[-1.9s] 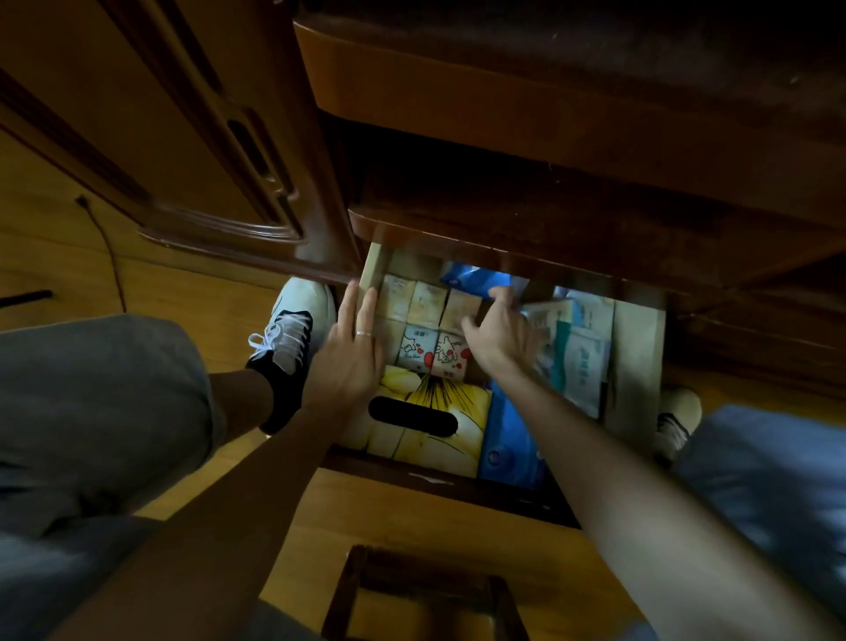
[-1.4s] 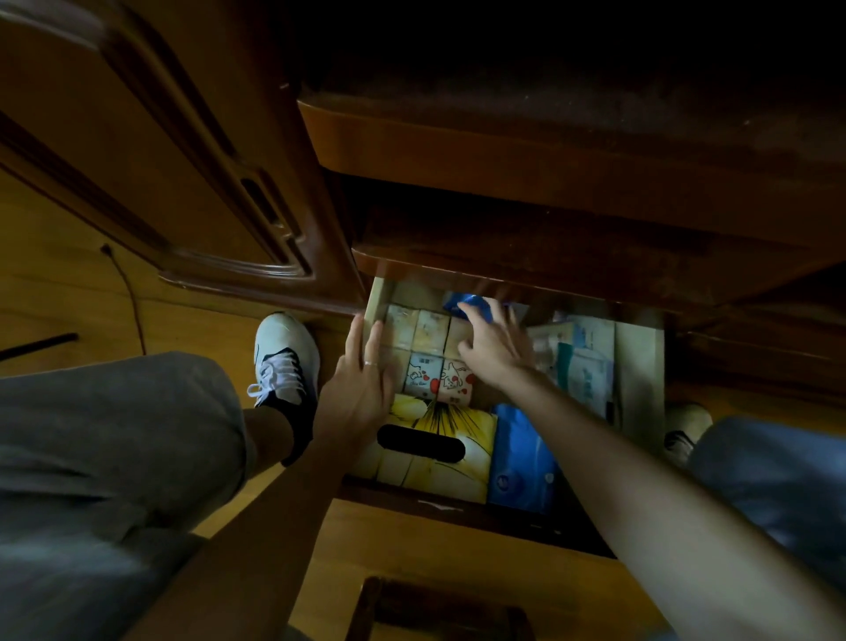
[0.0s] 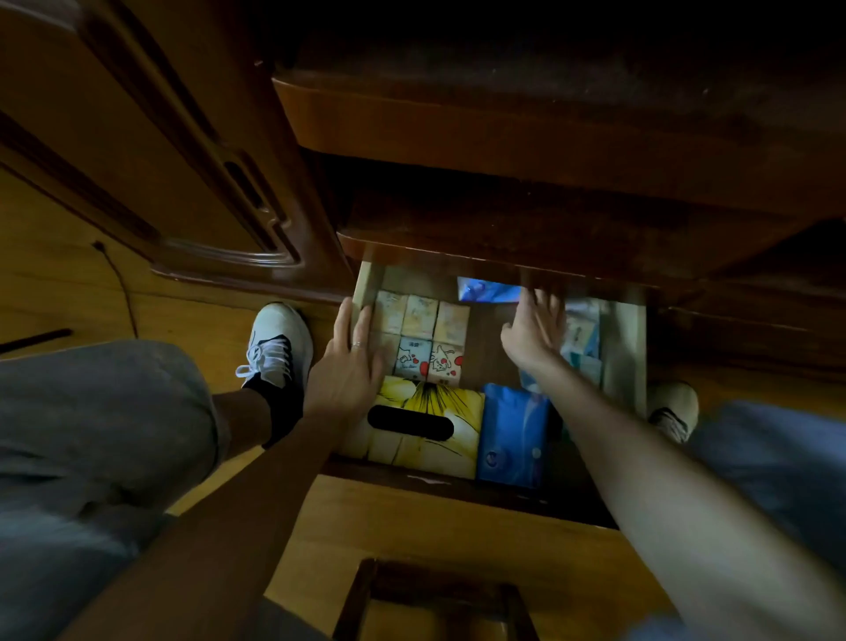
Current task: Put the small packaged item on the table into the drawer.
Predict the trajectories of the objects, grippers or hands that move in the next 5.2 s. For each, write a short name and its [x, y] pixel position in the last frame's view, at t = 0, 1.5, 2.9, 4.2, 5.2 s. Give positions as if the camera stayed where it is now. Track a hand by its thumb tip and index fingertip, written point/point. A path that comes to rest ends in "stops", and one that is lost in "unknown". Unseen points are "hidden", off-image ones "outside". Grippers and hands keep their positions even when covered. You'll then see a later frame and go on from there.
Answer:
small blue soft tissue pack: [494, 289] [449, 335] [430, 350] hidden hidden
pale yellow soft tissue pack: [576, 330] [576, 330] [545, 355] [444, 358] [422, 350]
left hand: [384, 343]/[367, 305] [415, 324]/[399, 313] [402, 352]/[414, 329] [422, 331]/[400, 311] [397, 352]/[412, 303]
right hand: [511, 325]/[526, 280] [478, 325]/[497, 319] [538, 342]/[558, 287] [466, 352]/[479, 354] [425, 338]/[447, 327]

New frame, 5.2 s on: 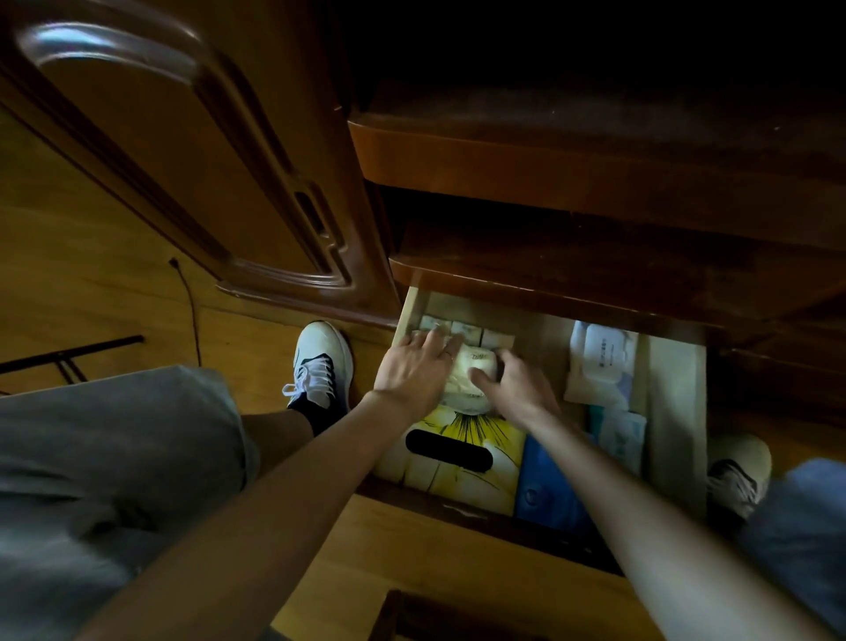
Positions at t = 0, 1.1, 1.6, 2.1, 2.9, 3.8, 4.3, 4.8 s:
pale yellow soft tissue pack: [463, 377] [457, 378] [459, 379] [454, 370] [446, 369] stops
white lidded wet wipes pack: [603, 362] [603, 362] [603, 362] [612, 368] [557, 380] [590, 380] [588, 357] [584, 358]
white and teal packet: [617, 439] [617, 439] [617, 439] [617, 439] [617, 439] [671, 467] [589, 385] [577, 368]
left hand: [438, 377]/[456, 328] [442, 375]/[471, 338] [439, 379]/[467, 344] [475, 395]/[489, 376] [530, 384]/[520, 365] [558, 391]/[560, 370] [566, 382]/[562, 386] [570, 387]/[574, 384]
right hand: [466, 365]/[489, 355] [464, 374]/[474, 332] [474, 353]/[497, 314] [582, 381]/[634, 370] [596, 413]/[608, 382] [674, 403]/[669, 395] [587, 362]/[609, 332] [569, 381]/[597, 341]

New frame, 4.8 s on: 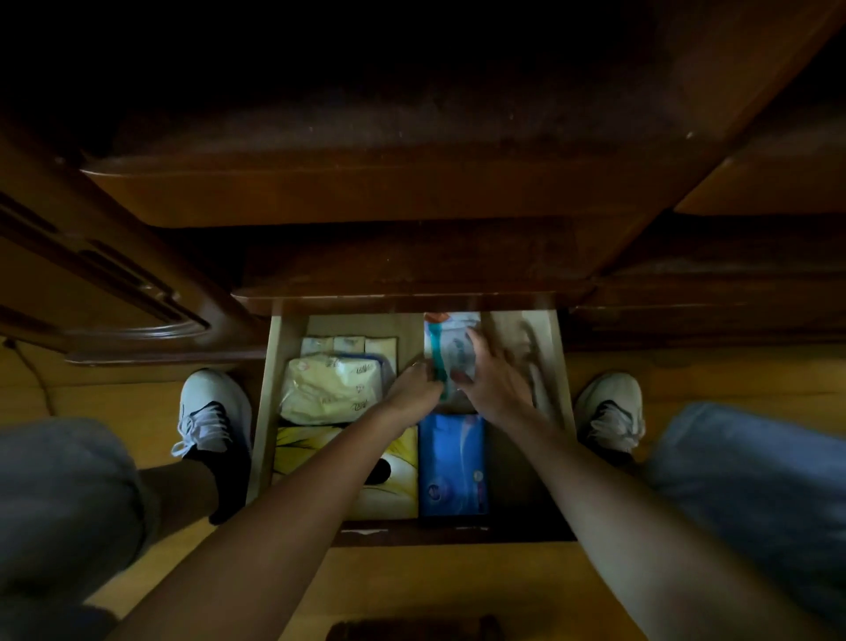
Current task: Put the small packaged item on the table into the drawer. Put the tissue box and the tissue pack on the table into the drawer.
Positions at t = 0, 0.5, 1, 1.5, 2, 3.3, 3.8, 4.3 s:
white lidded wet wipes pack: hidden outside outside outside outside [414, 479] [383, 412] [398, 423]
blue tissue box: hidden outside outside outside outside [492, 472] [517, 444] [518, 461]
left hand: [449, 376]/[454, 372] [357, 136]/[430, 38] unknown
right hand: [451, 369]/[469, 326] [765, 129]/[686, 106] outside outside outside [536, 383]/[482, 426] [496, 415]/[517, 394] [504, 436]/[516, 410]

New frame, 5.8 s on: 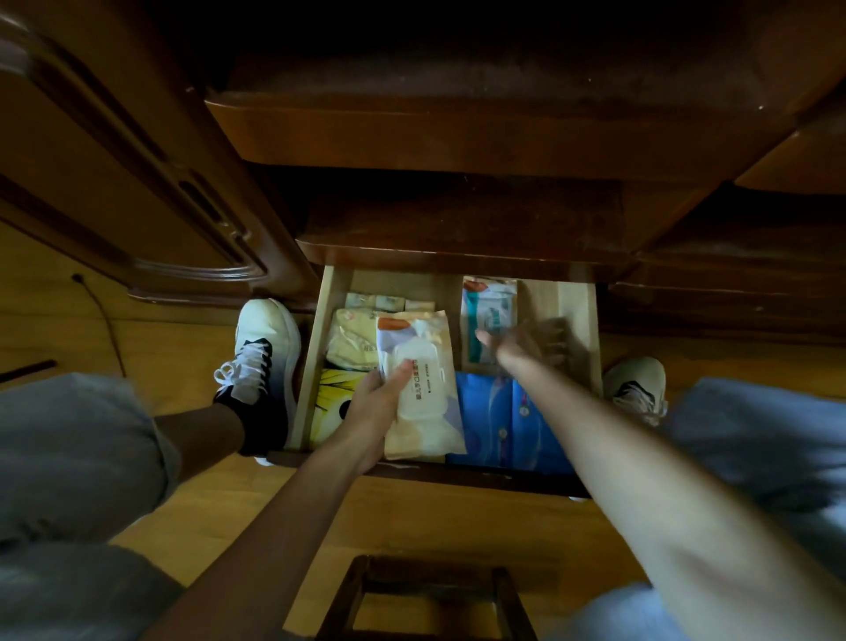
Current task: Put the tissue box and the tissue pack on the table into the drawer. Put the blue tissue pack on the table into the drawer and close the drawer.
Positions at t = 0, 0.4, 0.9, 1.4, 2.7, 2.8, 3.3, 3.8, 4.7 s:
white lidded wet wipes pack: [489, 307] [477, 322] [457, 369] [525, 343] [544, 317] [552, 331] stops
white and teal packet: [490, 324] [496, 308] [466, 368] [528, 338] [544, 328] [551, 342] stops
white lidded wet wipes pack: [419, 385] [398, 358] [449, 378] [522, 373] hidden hidden hidden hidden hidden
flat light blue wipes pack: outside outside outside outside outside outside outside outside [493, 75]
left hand: [408, 365]/[413, 366] [387, 339]/[390, 346] [471, 345]/[471, 344] [462, 346]/[457, 332] [434, 354]/[425, 325] [440, 333]/[440, 306] unknown
right hand: [480, 329]/[493, 333] [479, 310]/[484, 312] [477, 360]/[476, 342] [525, 345]/[520, 342] [512, 340]/[512, 294] [538, 320]/[523, 295] outside outside [725, 13]/outside

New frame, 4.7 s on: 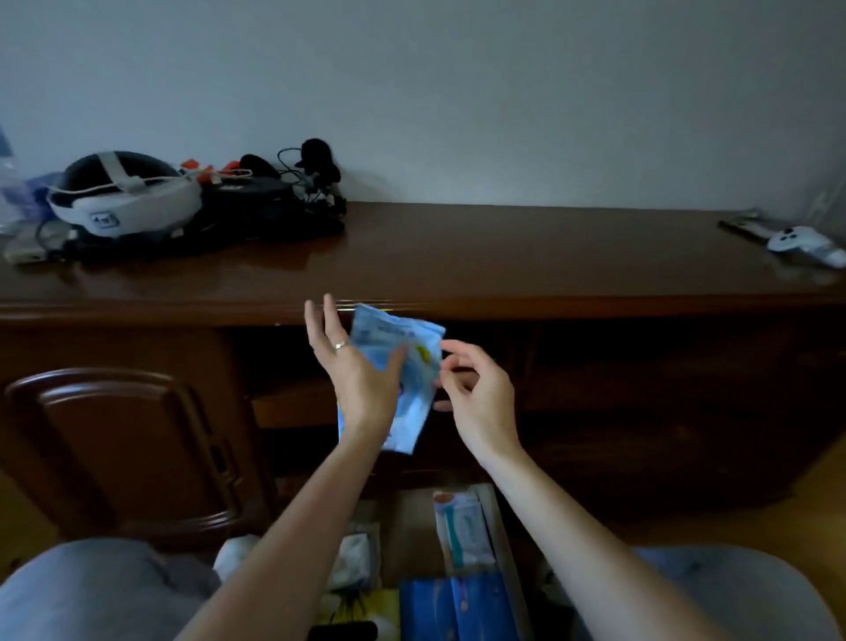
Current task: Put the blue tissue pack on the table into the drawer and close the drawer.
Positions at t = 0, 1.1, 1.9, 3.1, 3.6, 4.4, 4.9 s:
white lidded wet wipes pack: [464, 526] [464, 526] [454, 507] [452, 537] [426, 546] [460, 518] [460, 515]
white and teal packet: [467, 533] [467, 533] [458, 518] [460, 527] [430, 538] [465, 521] [466, 516]
flat light blue wipes pack: [393, 378] [421, 511] [395, 557] [414, 556] [430, 573] [430, 519] [432, 517]
left hand: [399, 348]/[328, 300] [361, 568]/[355, 563] [393, 552]/[388, 547] [404, 538]/[407, 544] [430, 533]/[425, 537] [451, 515]/[421, 515] [451, 523]/[454, 525]
right hand: [445, 372]/[443, 344] [425, 510]/[429, 507] [444, 519]/[473, 511] [453, 536]/[447, 540] [440, 538]/[444, 519] [491, 534]/[511, 516] [485, 530]/[502, 522]

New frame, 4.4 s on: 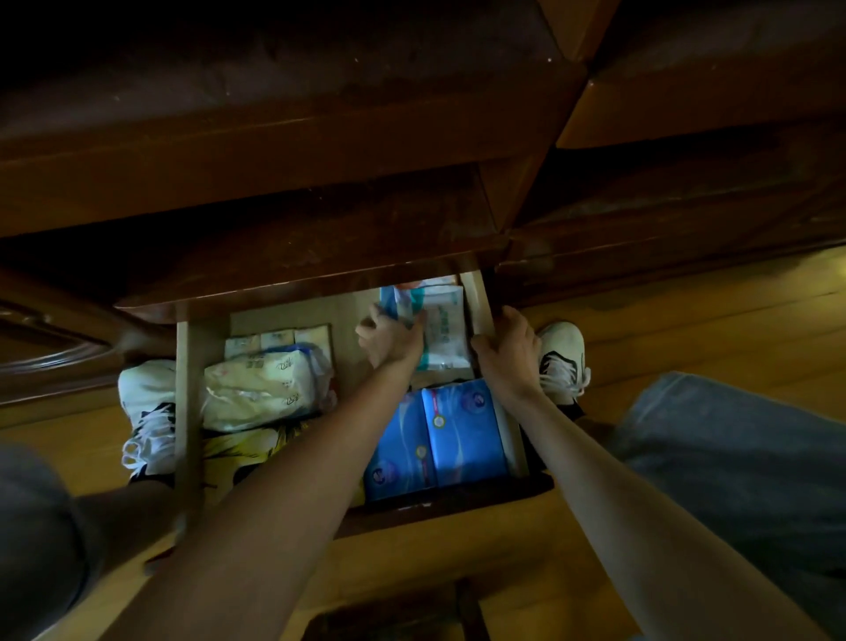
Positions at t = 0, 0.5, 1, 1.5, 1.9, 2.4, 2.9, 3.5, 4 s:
wooden drawer: [346, 412] [346, 412] [346, 412] [346, 412] [346, 412] [346, 412] [341, 369] [334, 310] [329, 296]
white and teal packet: [440, 328] [440, 328] [447, 325] [443, 330] [444, 343] [389, 444] [389, 444] hidden hidden
left hand: [423, 310]/[383, 310] [421, 323]/[427, 323] [440, 333]/[431, 321] [450, 339]/[428, 300] [450, 349]/[433, 306] [326, 584]/[326, 518] [277, 485]/[287, 454] [267, 379]/[264, 359] [269, 338]/[250, 314]
right hand: [477, 338]/[506, 309] [469, 334]/[493, 317] [479, 340]/[491, 318] [481, 342]/[493, 319] [472, 336]/[492, 315] [414, 540]/[432, 491] [424, 457]/[418, 429] [396, 357]/[424, 320] [385, 330]/[426, 278]

